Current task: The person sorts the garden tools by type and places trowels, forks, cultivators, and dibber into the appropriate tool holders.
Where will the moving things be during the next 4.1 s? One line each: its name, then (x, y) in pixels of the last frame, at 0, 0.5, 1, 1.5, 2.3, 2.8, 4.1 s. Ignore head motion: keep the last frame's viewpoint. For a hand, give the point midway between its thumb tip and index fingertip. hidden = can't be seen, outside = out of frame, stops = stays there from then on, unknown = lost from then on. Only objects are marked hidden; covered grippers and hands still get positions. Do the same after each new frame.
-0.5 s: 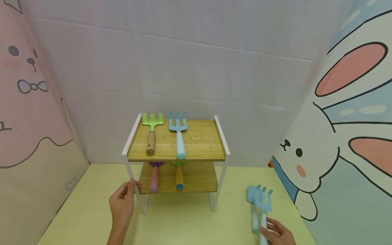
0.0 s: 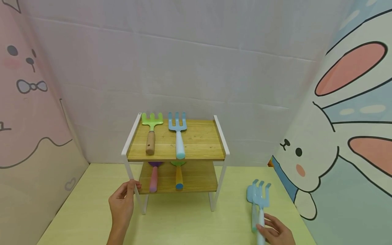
light blue garden fork: (262, 211) (260, 208) (258, 203) (254, 198) (236, 188) (222, 182) (212, 159)
right hand: (258, 218) (256, 215) (254, 212) (249, 208) (233, 199) (221, 194) (211, 168)

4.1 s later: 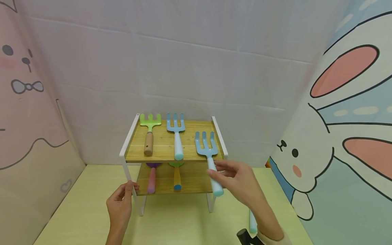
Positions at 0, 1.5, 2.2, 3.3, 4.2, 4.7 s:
light blue garden fork: (210, 160) (201, 137) stops
right hand: (210, 168) (201, 147) (198, 140) (209, 136) (232, 149) (237, 161)

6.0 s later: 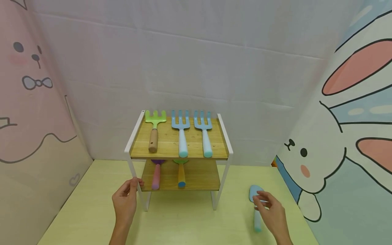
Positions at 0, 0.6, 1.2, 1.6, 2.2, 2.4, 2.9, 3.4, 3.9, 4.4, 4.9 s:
light blue garden trowel: (257, 206) (257, 206) (257, 206) (259, 208) (257, 212) (256, 213) (253, 217) (249, 218) (246, 216) (243, 215) (236, 214)
right hand: (253, 195) (258, 206) (258, 214) (255, 218) (253, 219) (253, 221) (251, 225) (248, 228) (246, 228) (245, 230) (240, 227)

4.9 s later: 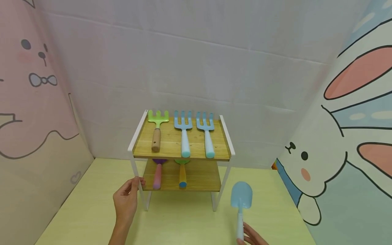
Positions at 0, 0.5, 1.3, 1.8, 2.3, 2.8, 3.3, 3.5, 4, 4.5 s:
light blue garden trowel: (240, 213) (232, 212) (216, 203) (209, 194) (204, 186) (204, 181) (202, 178) (202, 176) (201, 172) (201, 168)
right hand: (240, 229) (232, 227) (216, 219) (209, 211) (204, 200) (202, 192) (201, 188) (200, 186) (199, 181) (200, 177)

